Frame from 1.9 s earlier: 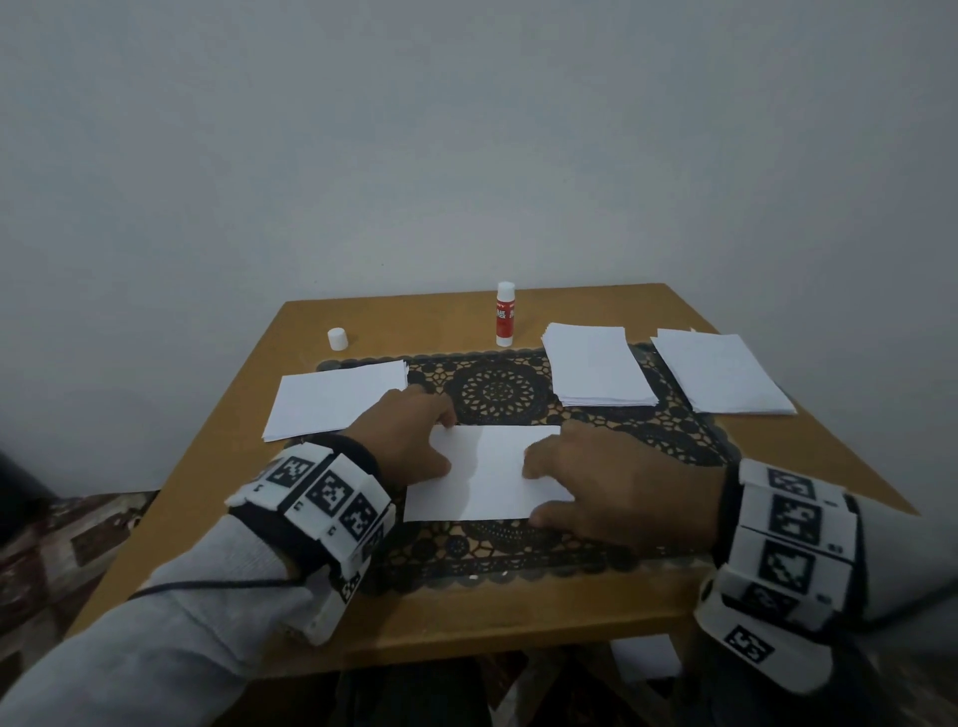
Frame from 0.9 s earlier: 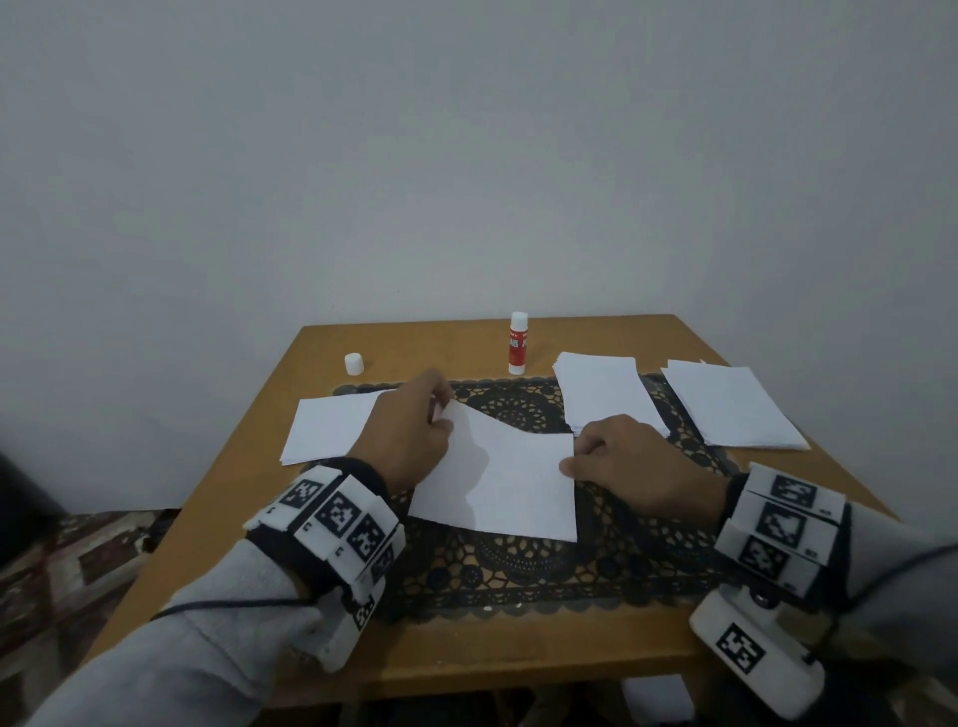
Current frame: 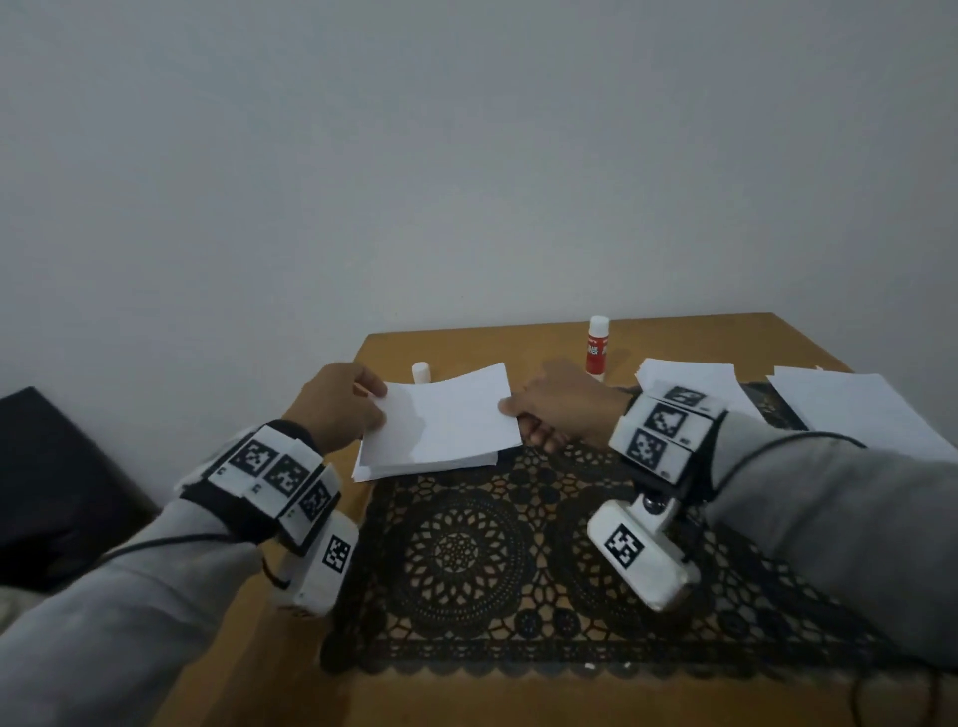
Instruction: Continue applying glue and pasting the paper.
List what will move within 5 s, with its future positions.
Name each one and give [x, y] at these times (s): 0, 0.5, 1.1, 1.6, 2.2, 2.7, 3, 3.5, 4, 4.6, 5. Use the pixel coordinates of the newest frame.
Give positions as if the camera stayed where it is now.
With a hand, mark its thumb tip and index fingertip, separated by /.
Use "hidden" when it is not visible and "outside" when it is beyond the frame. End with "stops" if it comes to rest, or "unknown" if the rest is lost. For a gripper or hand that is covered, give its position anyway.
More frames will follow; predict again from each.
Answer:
white paper sheet: [696, 379] [696, 379] [696, 379] [716, 402] [720, 398] [722, 389] [719, 385] [669, 441] [585, 498] [590, 501] [594, 500]
left hand: [378, 416]/[385, 398] [370, 443]/[386, 412] [560, 405]/[574, 398] [720, 433]/[715, 403] [707, 421]/[704, 429] [695, 405]/[699, 417] [678, 399]/[690, 407] [583, 437]/[609, 452] [499, 463]/[524, 472] [503, 465]/[544, 468] [507, 468]/[554, 460]
right hand: [502, 406]/[514, 420] [477, 421]/[504, 423] [716, 406]/[741, 423] [779, 423]/[804, 434] [785, 418]/[801, 431] [797, 411]/[795, 435] [779, 418]/[759, 432] [775, 428]/[751, 435] [770, 426]/[750, 426] [595, 363]/[613, 344] [593, 346]/[606, 348]

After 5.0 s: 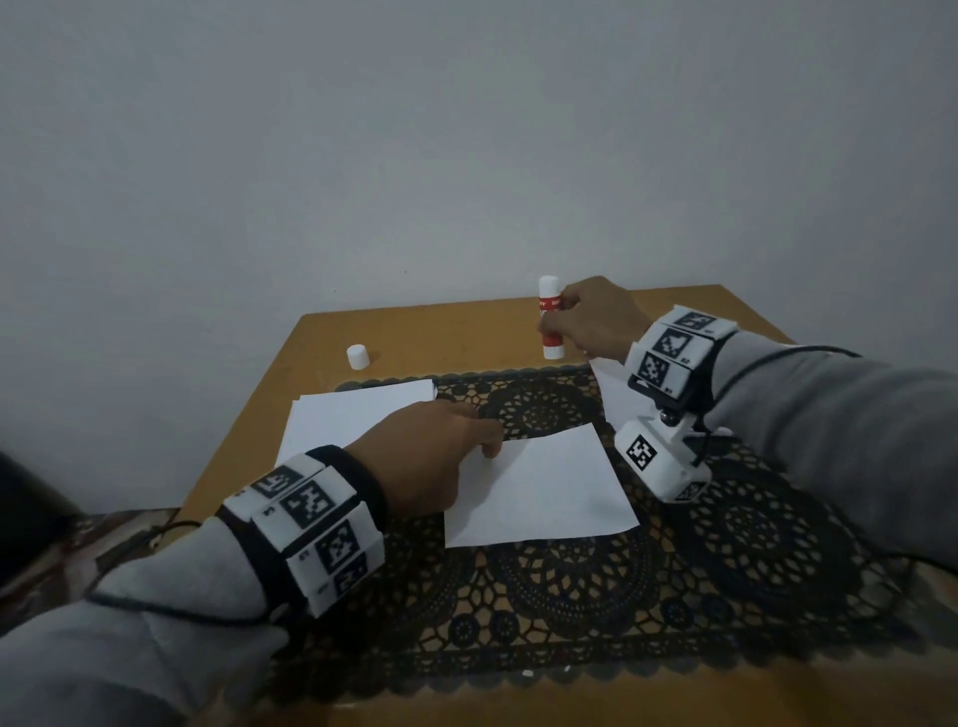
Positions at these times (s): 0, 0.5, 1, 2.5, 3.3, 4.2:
red and white glue stick: [551, 316] [576, 329] [559, 365] [483, 400] [475, 424] [576, 422]
left hand: [445, 459]/[496, 447] [507, 495]/[540, 474] [526, 531]/[541, 505] [539, 554]/[532, 515] [541, 570]/[550, 499] [548, 560]/[544, 506]
right hand: [538, 324]/[552, 326] [572, 342]/[582, 341] [546, 343]/[553, 344] [470, 389]/[494, 369] [460, 421]/[466, 424] [564, 409]/[580, 418]

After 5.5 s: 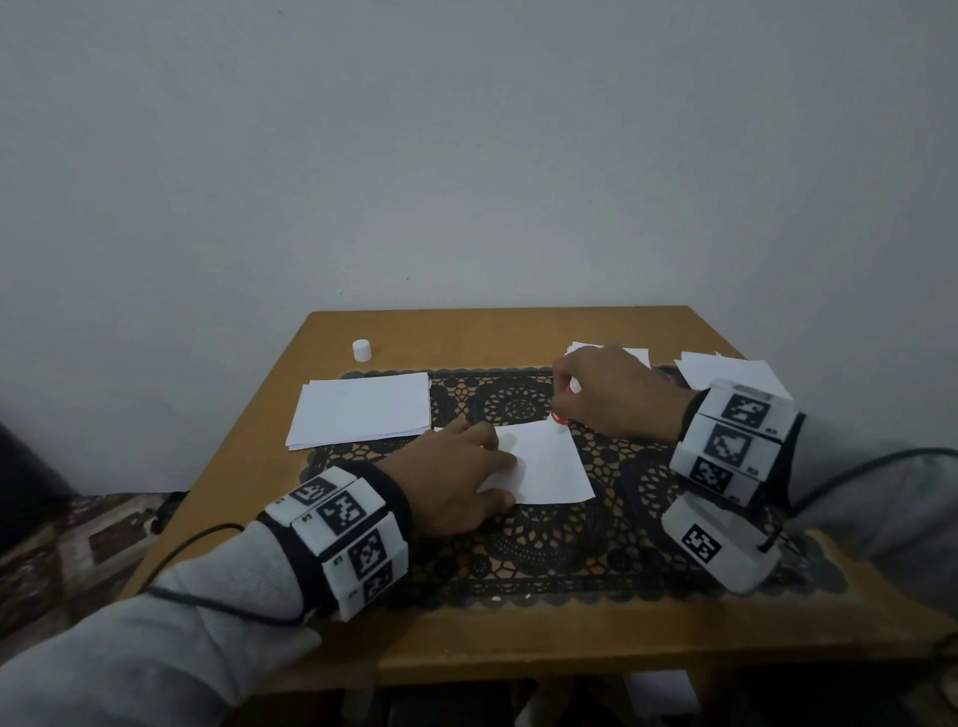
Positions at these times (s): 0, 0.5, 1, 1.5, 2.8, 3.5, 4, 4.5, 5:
white paper sheet: [521, 462] [522, 465] [522, 463] [523, 461] [508, 483] [515, 479] [510, 451] [510, 475] [512, 481]
red and white glue stick: [563, 408] [570, 427] [580, 454] [604, 393] [628, 388] [629, 396] [617, 399] [546, 406] [537, 413]
left hand: [516, 494]/[523, 454] [507, 486]/[519, 458] [502, 484]/[520, 458] [500, 478]/[522, 459] [508, 463]/[502, 422] [511, 465]/[493, 447] [503, 428]/[522, 397] [493, 455]/[492, 429] [512, 475]/[513, 420]
right hand: [551, 400]/[562, 405] [555, 426]/[568, 433] [562, 454]/[577, 462] [592, 366]/[602, 390] [622, 368]/[623, 386] [623, 375]/[622, 390] [610, 378]/[611, 394] [534, 392]/[544, 399] [523, 402]/[534, 409]

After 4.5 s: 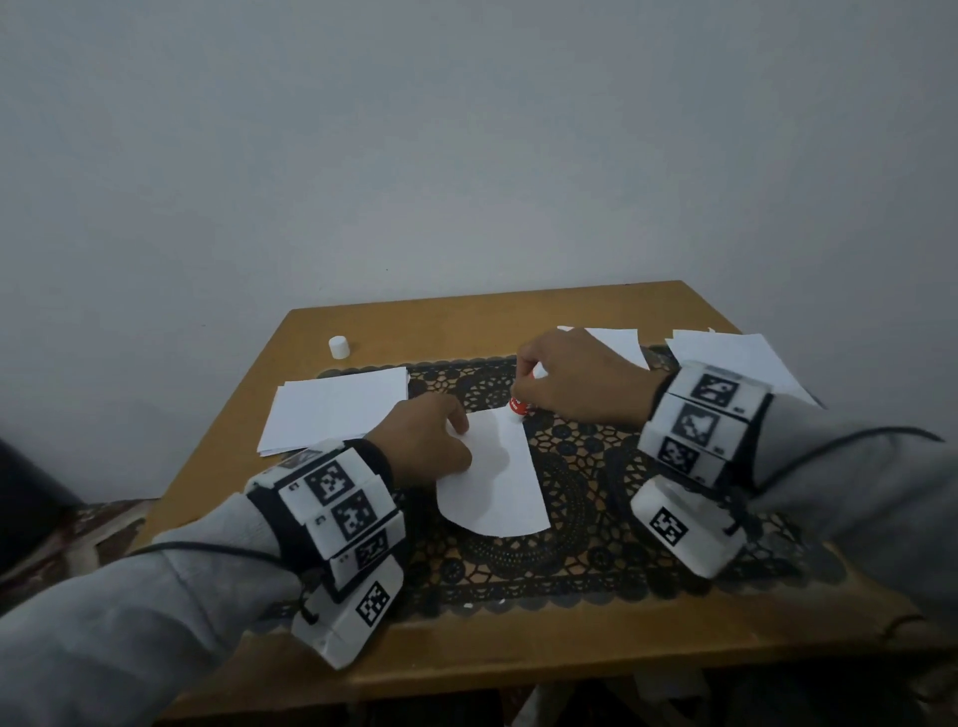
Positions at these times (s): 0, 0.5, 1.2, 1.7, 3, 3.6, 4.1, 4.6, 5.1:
white paper sheet: [489, 471] [488, 479] [489, 478] [482, 466] [483, 452] [482, 451] [478, 450] [473, 442] [474, 439]
red and white glue stick: [522, 397] [499, 413] [529, 491] [559, 484] [524, 407] [554, 458] [547, 357] [462, 310] [457, 317]
left hand: [469, 451]/[470, 423] [490, 471]/[492, 413] [487, 472]/[490, 416] [467, 387]/[506, 388] [462, 462]/[479, 429] [468, 457]/[483, 428] [458, 451]/[478, 441] [460, 450]/[479, 438] [465, 447]/[483, 433]
right hand: [510, 383]/[521, 389] [499, 394]/[511, 401] [516, 463]/[531, 472] [534, 461]/[549, 477] [521, 390]/[532, 403] [546, 433]/[555, 450] [588, 352]/[582, 359] [497, 338]/[507, 316] [493, 340]/[506, 317]

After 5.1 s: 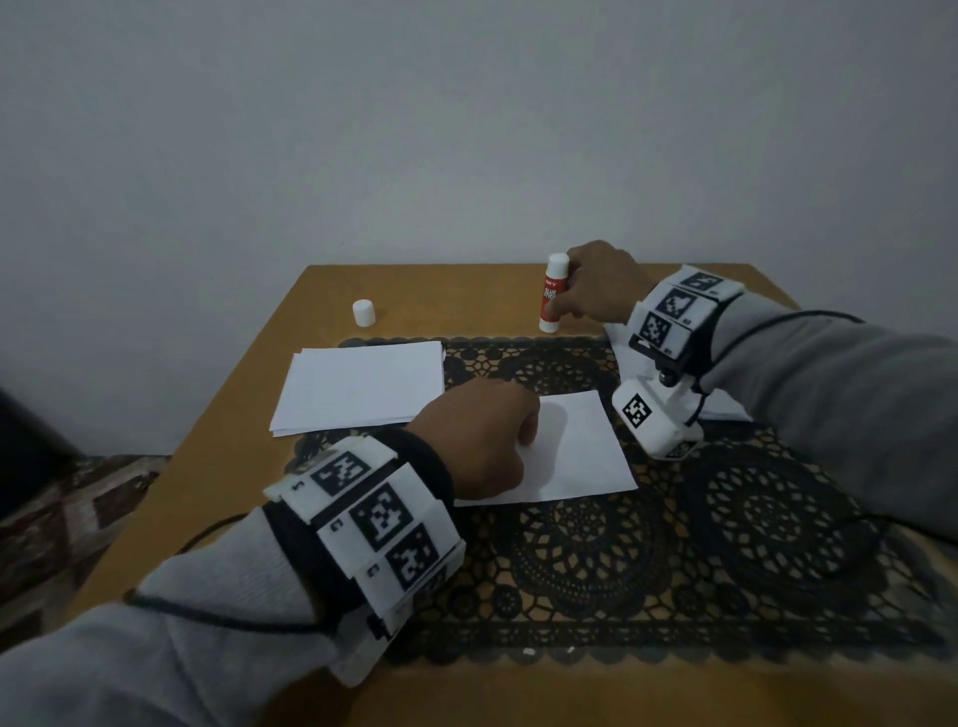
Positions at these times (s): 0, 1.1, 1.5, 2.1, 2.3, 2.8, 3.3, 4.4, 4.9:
white paper sheet: [548, 448] [591, 472] [588, 473] [588, 510] [588, 510] [588, 510] [588, 510] hidden hidden
white paper sheet: hidden [834, 352] [826, 371] [722, 338] [642, 358] [620, 382] [615, 406] [546, 455] [545, 462]
red and white glue stick: [554, 292] [585, 298] stops
left hand: [515, 446]/[535, 431] [550, 463]/[557, 461] [546, 453]/[556, 458] [551, 381]/[567, 339] [536, 336]/[536, 331] [494, 373]/[497, 375] [498, 393]/[495, 377] [463, 428]/[449, 429] [459, 441]/[451, 434]
right hand: [541, 319]/[557, 293] [797, 408]/[831, 415] [838, 375]/[871, 392] [775, 280]/[796, 276] [687, 307]/[709, 302] [653, 321]/[685, 319] [654, 344]/[664, 341] [604, 434]/[632, 441] [601, 443]/[637, 452]

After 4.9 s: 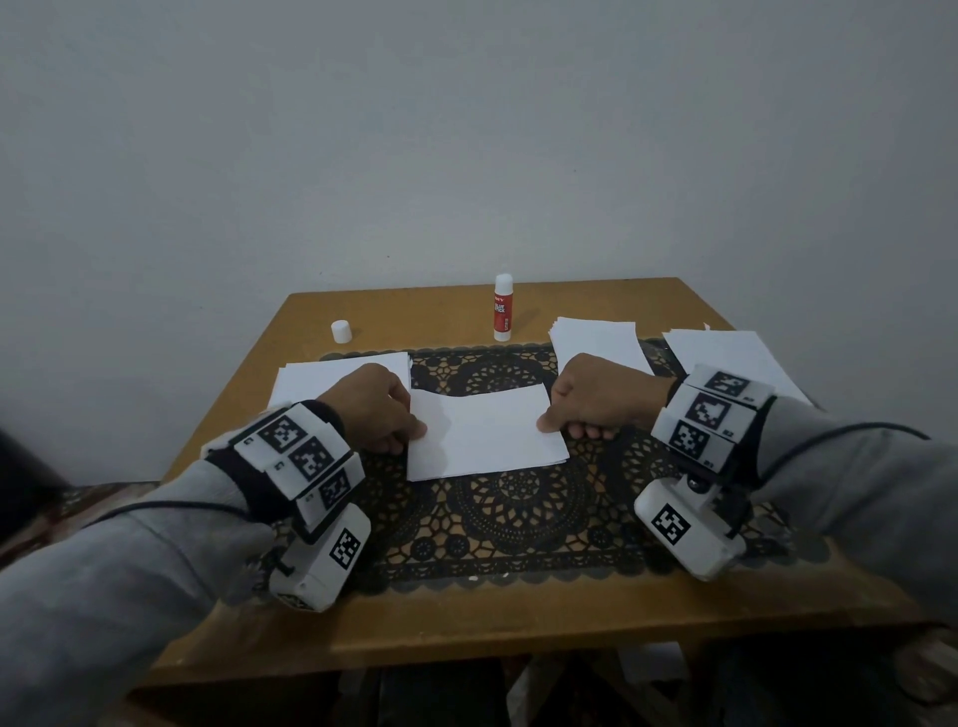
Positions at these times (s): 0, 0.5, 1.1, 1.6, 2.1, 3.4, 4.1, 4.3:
left hand: [422, 428]/[415, 423] [426, 432]/[412, 424] [431, 438]/[439, 423] [445, 442]/[448, 419] [456, 443]/[460, 408] [470, 494]/[449, 443] [458, 468]/[442, 413] [454, 458]/[442, 416]
right hand: [540, 425]/[567, 430] [539, 426]/[567, 431] [479, 493]/[486, 424] [477, 486]/[489, 412] [492, 481]/[497, 411] [516, 473]/[504, 406] [519, 478]/[505, 407] [496, 536]/[495, 439]

